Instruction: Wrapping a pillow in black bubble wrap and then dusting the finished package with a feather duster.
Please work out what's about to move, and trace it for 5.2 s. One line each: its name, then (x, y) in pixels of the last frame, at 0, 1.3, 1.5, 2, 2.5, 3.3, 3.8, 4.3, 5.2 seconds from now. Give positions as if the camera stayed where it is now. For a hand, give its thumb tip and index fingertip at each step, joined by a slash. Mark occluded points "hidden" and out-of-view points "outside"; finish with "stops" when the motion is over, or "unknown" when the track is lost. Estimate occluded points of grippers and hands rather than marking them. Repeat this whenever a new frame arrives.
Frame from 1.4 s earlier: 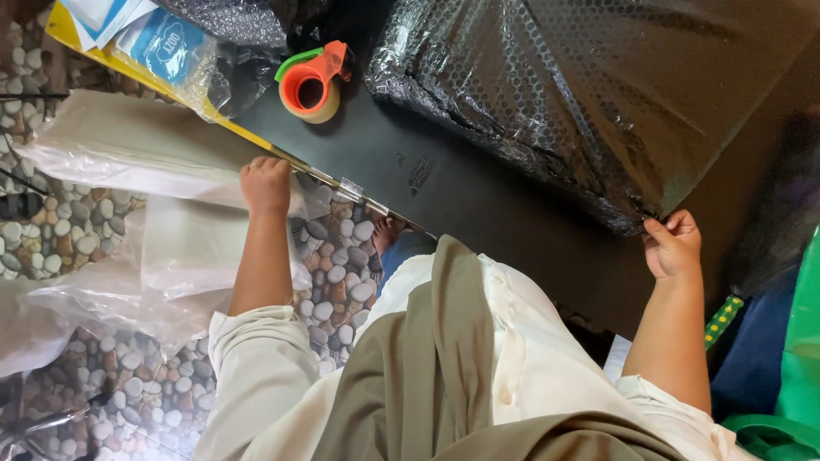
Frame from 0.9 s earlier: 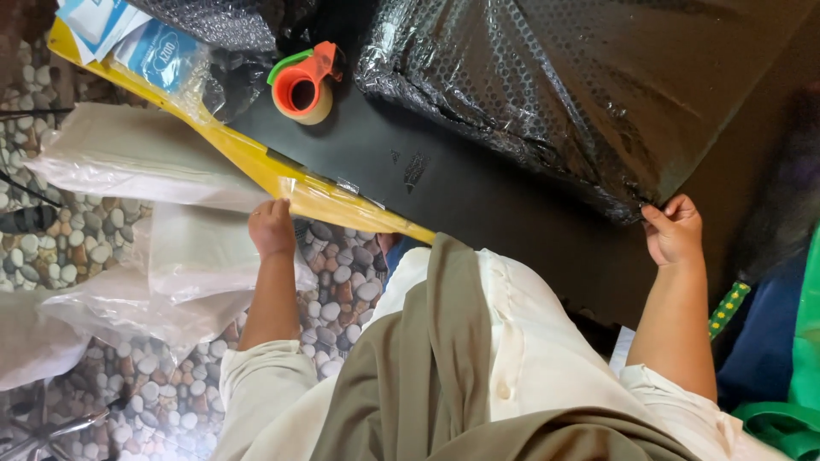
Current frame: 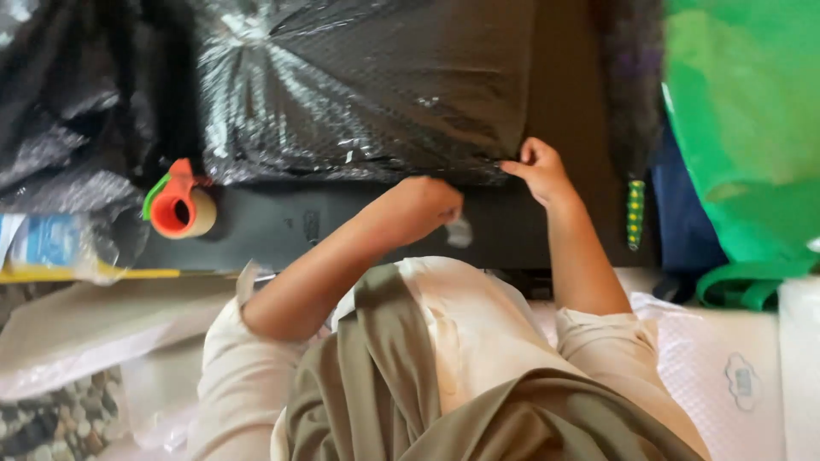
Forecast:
pillow wrapped in black bubble wrap: (365, 64) (367, 50) (369, 47) (369, 42) (367, 44) (369, 47) (417, 49) (370, 45) (369, 78)
strip of clear tape: (459, 232) (486, 171) (489, 169) (495, 168) (488, 168) (488, 168) hidden hidden hidden
left hand: (453, 217)/(447, 213) (476, 159)/(471, 167) (479, 164)/(512, 111) (485, 176)/(502, 150) (481, 173)/(489, 141) (382, 183)/(314, 186) (311, 112)/(257, 103) (333, 220)/(266, 166) (282, 174)/(210, 111)
right hand: (499, 164)/(523, 157) (491, 178)/(520, 161) (494, 176)/(522, 161) (490, 177)/(521, 160) (500, 179)/(523, 161) (482, 30)/(511, 31) (488, 135)/(517, 163) (456, 129)/(492, 107) (435, 117)/(443, 98)

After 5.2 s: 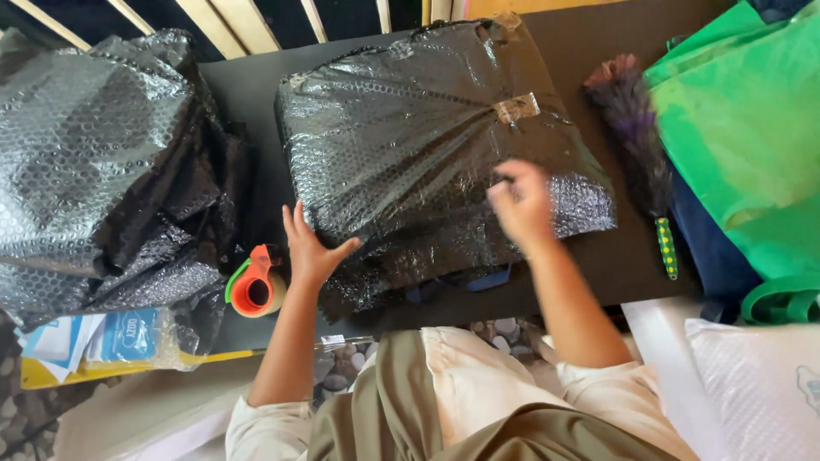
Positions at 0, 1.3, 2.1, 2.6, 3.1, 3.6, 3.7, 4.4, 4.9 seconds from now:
left hand: (359, 246)/(299, 200) (412, 262)/(414, 244) (402, 237)/(401, 243) (416, 267)/(419, 267) (394, 252)/(399, 249) (420, 281)/(422, 256) (434, 282)/(424, 269) (465, 288)/(461, 286) (484, 288)/(484, 274)
right hand: (496, 185)/(500, 170) (457, 317)/(442, 271) (450, 206)/(454, 207) (458, 165)/(474, 147) (477, 256)/(512, 208) (490, 211)/(504, 201) (489, 213)/(494, 209) (488, 201)/(493, 189) (507, 243)/(523, 228)

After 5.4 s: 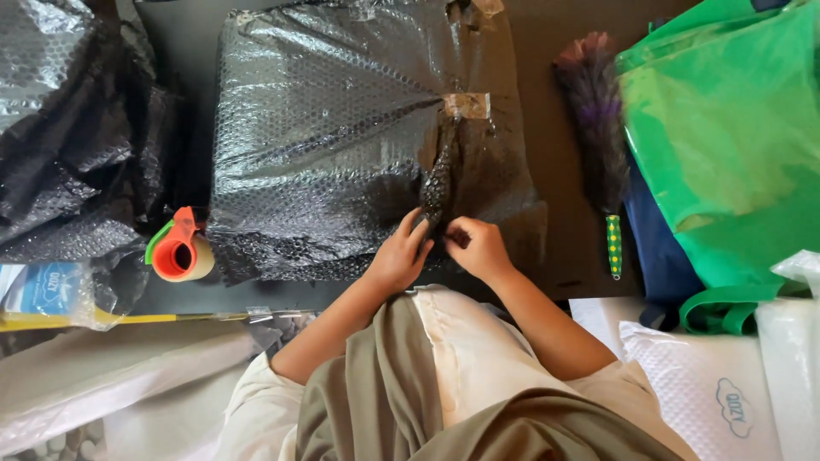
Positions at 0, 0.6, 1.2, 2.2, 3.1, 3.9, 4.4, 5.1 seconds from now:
pillow wrapped in black bubble wrap: (369, 134) (370, 137) (370, 135) (371, 127) (364, 126) (362, 120) (359, 118) (357, 112)
left hand: (430, 240)/(431, 222) (421, 253)/(448, 225) (442, 296)/(445, 243) (343, 240)/(333, 222) (335, 245)/(339, 222) (306, 218)/(303, 205) (361, 244)/(367, 211) (359, 225)/(362, 186)
right hand: (445, 241)/(447, 234) (447, 221)/(461, 210) (469, 215)/(467, 208) (402, 239)/(404, 219) (385, 215)/(386, 213) (396, 184)/(392, 180) (398, 181)/(396, 175) (384, 212)/(359, 183)

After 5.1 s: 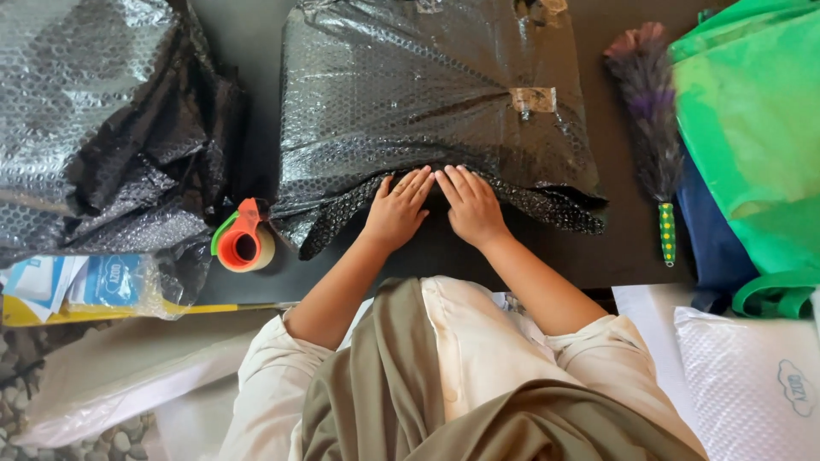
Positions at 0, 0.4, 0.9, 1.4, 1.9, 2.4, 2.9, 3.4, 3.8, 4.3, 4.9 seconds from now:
pillow wrapped in black bubble wrap: (433, 102) (422, 106) (424, 104) (428, 106) (430, 102) (429, 102) (421, 120) (397, 135) (401, 142) (403, 146) (415, 144)
strip of clear tape: hidden hidden hidden hidden hidden hidden (292, 306) (292, 306) (296, 310) (295, 318) (302, 336)
left hand: (426, 214)/(434, 176) (370, 244)/(368, 225) (412, 196)/(412, 186) (403, 185)/(404, 185) (409, 178)/(399, 173) (403, 179)/(394, 169) (190, 296)/(188, 298) (240, 320)/(226, 308) (285, 311)/(284, 304) (284, 322)/(286, 321) (295, 353)/(297, 350)
right hand: (456, 201)/(437, 172) (437, 192)/(435, 161) (446, 191)/(444, 182) (446, 194)/(450, 184) (454, 183)/(456, 171) (432, 207)/(427, 175) (419, 213)/(412, 174) (420, 216)/(409, 174) (421, 218)/(410, 175) (426, 219)/(412, 174) (434, 219)/(416, 175)

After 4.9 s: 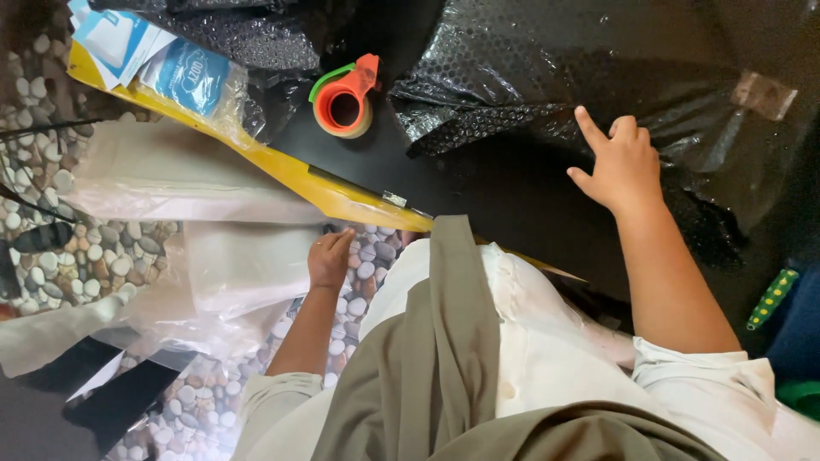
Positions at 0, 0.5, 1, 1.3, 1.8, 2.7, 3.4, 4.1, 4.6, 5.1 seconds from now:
pillow wrapped in black bubble wrap: (609, 77) (607, 80) (629, 74) (638, 61) (687, 34) (650, 27) (663, 34) (665, 37) (667, 30) (704, 37)
strip of clear tape: (357, 220) (352, 236) (356, 254) (539, 190) (609, 133) (629, 116) (648, 123) (668, 119) (701, 119) (701, 119)
left hand: (349, 235)/(353, 233) (355, 253)/(359, 249) (346, 257)/(347, 252) (508, 179)/(510, 185) (599, 105)/(591, 109) (591, 90)/(591, 86) (623, 93)/(623, 89) (574, 150)/(621, 91) (469, 141)/(486, 62) (480, 190)/(491, 148)
right hand: (574, 173)/(583, 115) (580, 173)/(582, 115) (628, 173)/(638, 94) (631, 157)/(663, 83) (654, 156)/(681, 80) (614, 150)/(606, 136) (596, 174)/(601, 148) (605, 178)/(612, 147) (658, 177)/(687, 144) (667, 164)/(698, 111)

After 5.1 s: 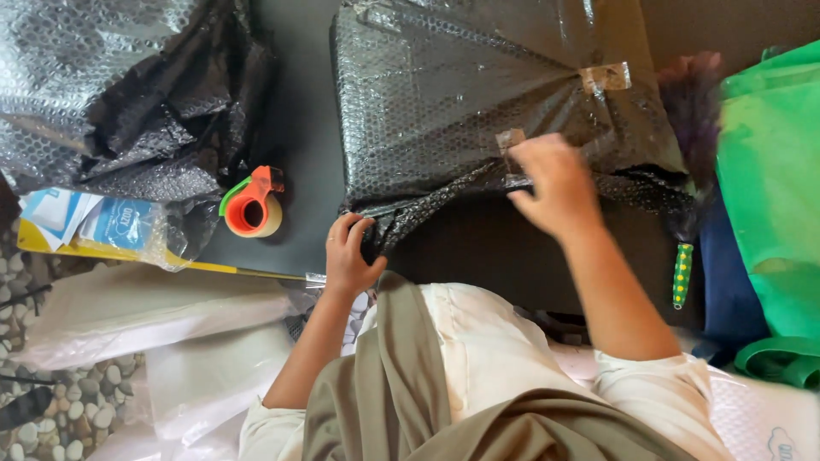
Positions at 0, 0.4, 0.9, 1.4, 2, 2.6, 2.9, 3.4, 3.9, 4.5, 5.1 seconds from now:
pillow wrapped in black bubble wrap: (500, 96) (492, 96) (491, 104) (492, 107) (486, 100) (483, 95) (484, 91) (482, 91) (478, 100) (471, 113) (470, 121)
left hand: (379, 255)/(372, 219) (348, 252)/(336, 225) (386, 256)/(372, 221) (385, 234)/(390, 219) (370, 218)/(366, 219) (348, 199)/(343, 203) (356, 191)/(338, 179) (359, 184)/(355, 168) (307, 191)/(308, 172) (318, 278)/(318, 265) (307, 304)/(308, 301)
right hand: (517, 194)/(512, 150) (398, 243)/(375, 217) (394, 262)/(402, 253) (387, 232)/(386, 235) (366, 214)/(368, 211) (350, 176)/(351, 172) (351, 170)/(353, 165) (387, 189)/(367, 181) (385, 202)/(364, 167) (388, 198)/(363, 164) (386, 200)/(359, 162)

